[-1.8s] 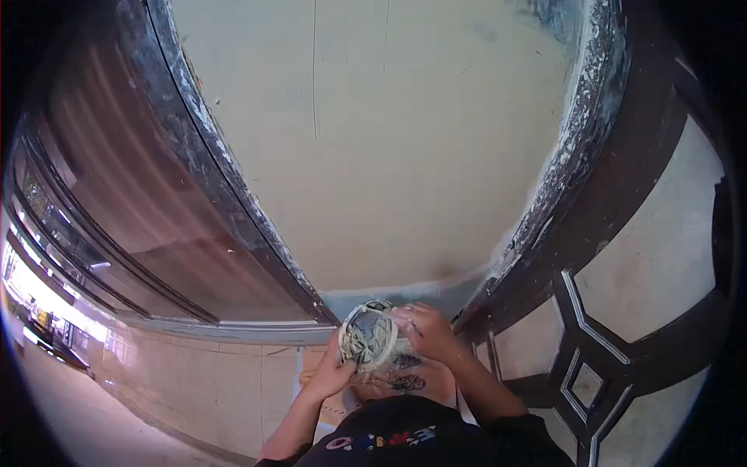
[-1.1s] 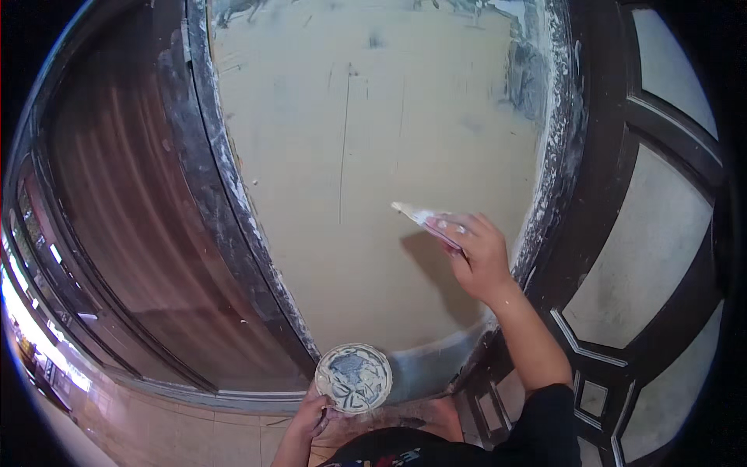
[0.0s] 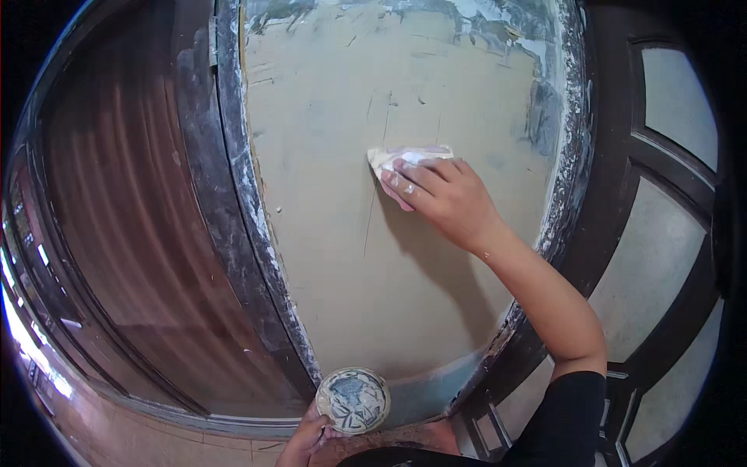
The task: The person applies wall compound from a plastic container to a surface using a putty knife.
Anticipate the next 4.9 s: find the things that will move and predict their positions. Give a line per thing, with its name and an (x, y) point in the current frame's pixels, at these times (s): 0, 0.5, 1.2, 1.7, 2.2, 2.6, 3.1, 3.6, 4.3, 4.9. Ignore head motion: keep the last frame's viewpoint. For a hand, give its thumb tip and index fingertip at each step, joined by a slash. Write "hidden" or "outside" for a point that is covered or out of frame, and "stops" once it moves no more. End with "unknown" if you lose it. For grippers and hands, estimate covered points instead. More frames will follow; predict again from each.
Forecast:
round plastic container of compound: (353, 400) (350, 402) (355, 409) (350, 417) (336, 390) (346, 377) (371, 384) (396, 389) (392, 390) (390, 391)
pink plastic putty scraper: (409, 172) (413, 172) (432, 138) (378, 321) (410, 365) (411, 387) (421, 385) (441, 379) (440, 380) (428, 395)
left hand: (332, 420)/(332, 395) (329, 425)/(327, 397) (335, 429)/(335, 402) (332, 436)/(330, 412) (326, 421)/(313, 392) (344, 415)/(322, 385) (376, 421)/(351, 397) (398, 427)/(387, 402) (390, 425)/(373, 400) (388, 426)/(373, 399)
right hand: (414, 195)/(392, 178) (418, 197)/(399, 179) (449, 158)/(429, 141) (380, 348)/(367, 337) (422, 360)/(417, 353) (419, 380)/(411, 371) (428, 380)/(419, 369) (448, 377)/(440, 367) (447, 381)/(438, 372) (436, 398)/(429, 388)

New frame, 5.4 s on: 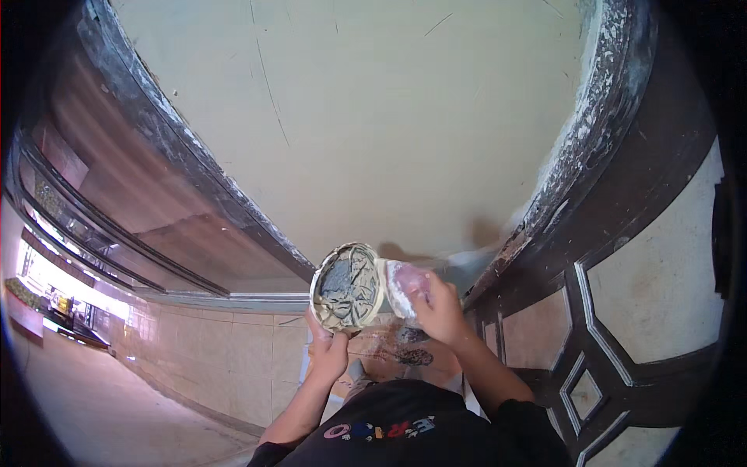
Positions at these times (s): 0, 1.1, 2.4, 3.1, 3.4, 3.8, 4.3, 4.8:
round plastic container of compound: (347, 287) (372, 316) (292, 293) (276, 291) (270, 293) (270, 297) (263, 297) (269, 302)
pink plastic putty scraper: (406, 287) (387, 308) (386, 135) hidden outside hidden outside outside
left hand: (342, 332)/(322, 297) (349, 342)/(348, 301) (273, 323)/(270, 287) (260, 320)/(256, 286) (256, 317)/(253, 286) (255, 320)/(254, 291) (249, 321)/(249, 294) (254, 325)/(254, 297)
right hand: (414, 290)/(414, 275) (400, 318)/(381, 304) (404, 162)/(398, 134) unknown

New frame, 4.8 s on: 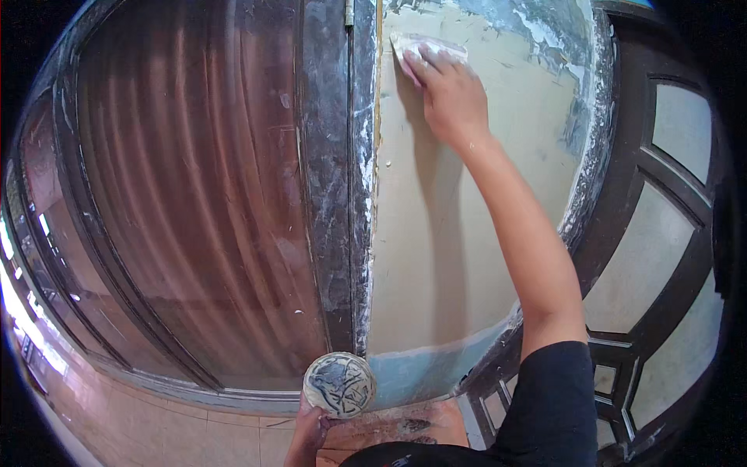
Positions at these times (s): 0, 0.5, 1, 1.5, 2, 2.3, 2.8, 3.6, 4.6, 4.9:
round plastic container of compound: (338, 385) (340, 383) (341, 383) (346, 389) (330, 401) (351, 384) (395, 370) (439, 352) (456, 348) (450, 351)
pink plastic putty scraper: (427, 56) (421, 33) (403, 264) (428, 169) (388, 353) (407, 348) (435, 355) (468, 361) (500, 332) (501, 332)
left hand: (325, 410)/(315, 383) (325, 407)/(317, 381) (327, 405)/(320, 380) (334, 410)/(328, 385) (318, 424)/(312, 402) (339, 412)/(325, 383) (383, 388)/(375, 369) (430, 372)/(422, 356) (459, 367)/(434, 355) (442, 366)/(428, 358)
right hand: (435, 82)/(415, 59) (430, 63)/(411, 40) (394, 286)/(389, 268) (418, 209)/(409, 180) (394, 364)/(386, 352) (413, 350)/(408, 340) (444, 367)/(434, 353) (471, 367)/(465, 357) (506, 328)/(500, 318) (506, 328)/(500, 318)

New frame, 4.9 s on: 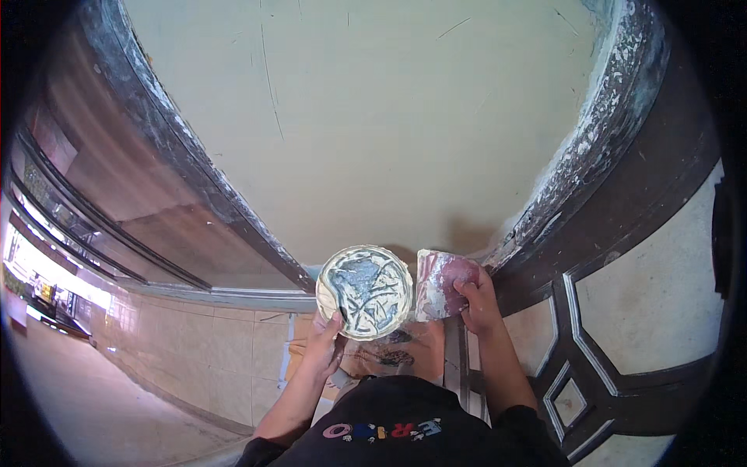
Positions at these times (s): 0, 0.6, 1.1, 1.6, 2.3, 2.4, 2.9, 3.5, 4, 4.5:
round plastic container of compound: (364, 292) (356, 302) (354, 298) (360, 297) (361, 315) (362, 320) (360, 315) (364, 298) (357, 295) (350, 289)
pink plastic putty scraper: (447, 285) (439, 274) (389, 291) (375, 285) (375, 299) (375, 302) (384, 297) (432, 242) (519, 167) hidden
left hand: (338, 313)/(338, 293) (327, 326)/(338, 299) (337, 330)/(330, 291) (342, 318)/(341, 285) (339, 327)/(347, 291) (342, 331)/(351, 296) (338, 326)/(342, 299) (334, 313)/(337, 284) (329, 311)/(333, 283) (323, 305)/(324, 277)
right hand: (455, 282)/(454, 264) (447, 274)/(448, 254) (400, 298)/(394, 275) (382, 297)/(369, 276) (381, 300)/(362, 292) (381, 303)/(363, 296) (398, 302)/(382, 291) (449, 254)/(447, 225) (539, 188)/(543, 159) unknown

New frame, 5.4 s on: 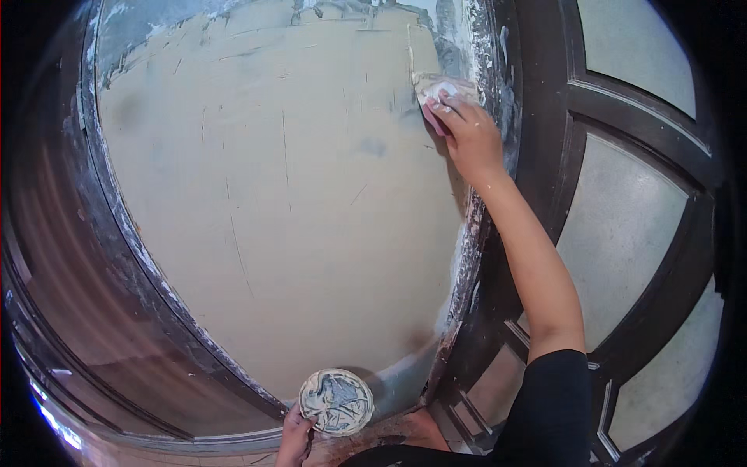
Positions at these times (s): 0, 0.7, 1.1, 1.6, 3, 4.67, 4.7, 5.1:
round plastic container of compound: (336, 402) (333, 405) (334, 405) (335, 409) (327, 417) (349, 414) stops
pink plastic putty scraper: (445, 97) (430, 51) (433, 124) (416, 36) (429, 169) (423, 337) (426, 322) (442, 89)
left hand: (315, 417)/(314, 400) (313, 422)/(311, 404) (311, 421)/(309, 401) (314, 426)/(311, 406) (302, 432)/(302, 412) (325, 430)/(325, 412) (327, 431)/(327, 412) (331, 427)/(329, 409)
right hand: (450, 128)/(433, 103) (449, 74)/(424, 45) (443, 151)/(422, 125) (430, 59)/(405, 30) (436, 192)/(415, 166) (420, 356)/(408, 344) (426, 342)/(414, 329) (441, 113)/(428, 86)

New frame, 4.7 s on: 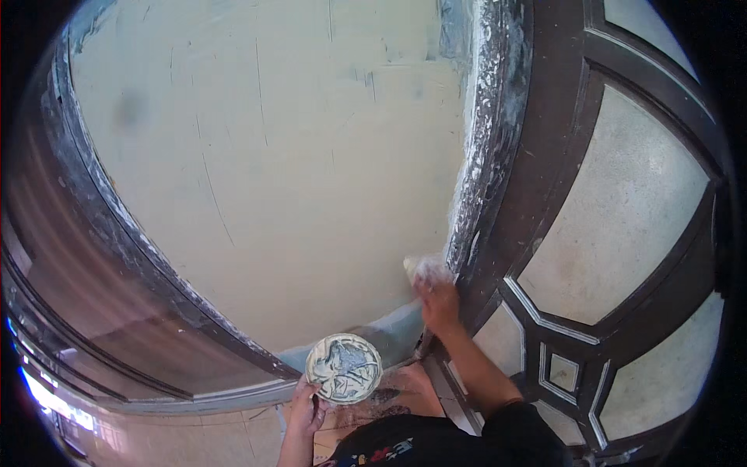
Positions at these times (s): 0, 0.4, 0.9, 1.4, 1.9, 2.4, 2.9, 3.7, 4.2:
round plastic container of compound: (343, 368) (347, 364) (341, 366) (325, 366) (308, 367) (293, 383) (277, 385) (264, 383) (282, 367)
pink plastic putty scraper: (427, 272) (451, 14) (426, 68) outside (376, 278) (287, 88) (268, 197) (309, 330) (322, 336)
left hand: (319, 386)/(320, 365) (322, 382)/(322, 362) (319, 384)/(319, 366) (299, 382)/(301, 362) (281, 382)/(285, 362) (271, 397)/(275, 381) (256, 398)/(260, 383) (245, 398)/(249, 381) (263, 389)/(261, 364)
right hand: (426, 295)/(414, 279) (449, 39)/(434, 10) (423, 93)/(404, 66) (387, 8)/outside (376, 295)/(362, 279) (286, 126)/(274, 98) (287, 230)/(248, 204) (317, 345)/(311, 329) (326, 346)/(323, 328)

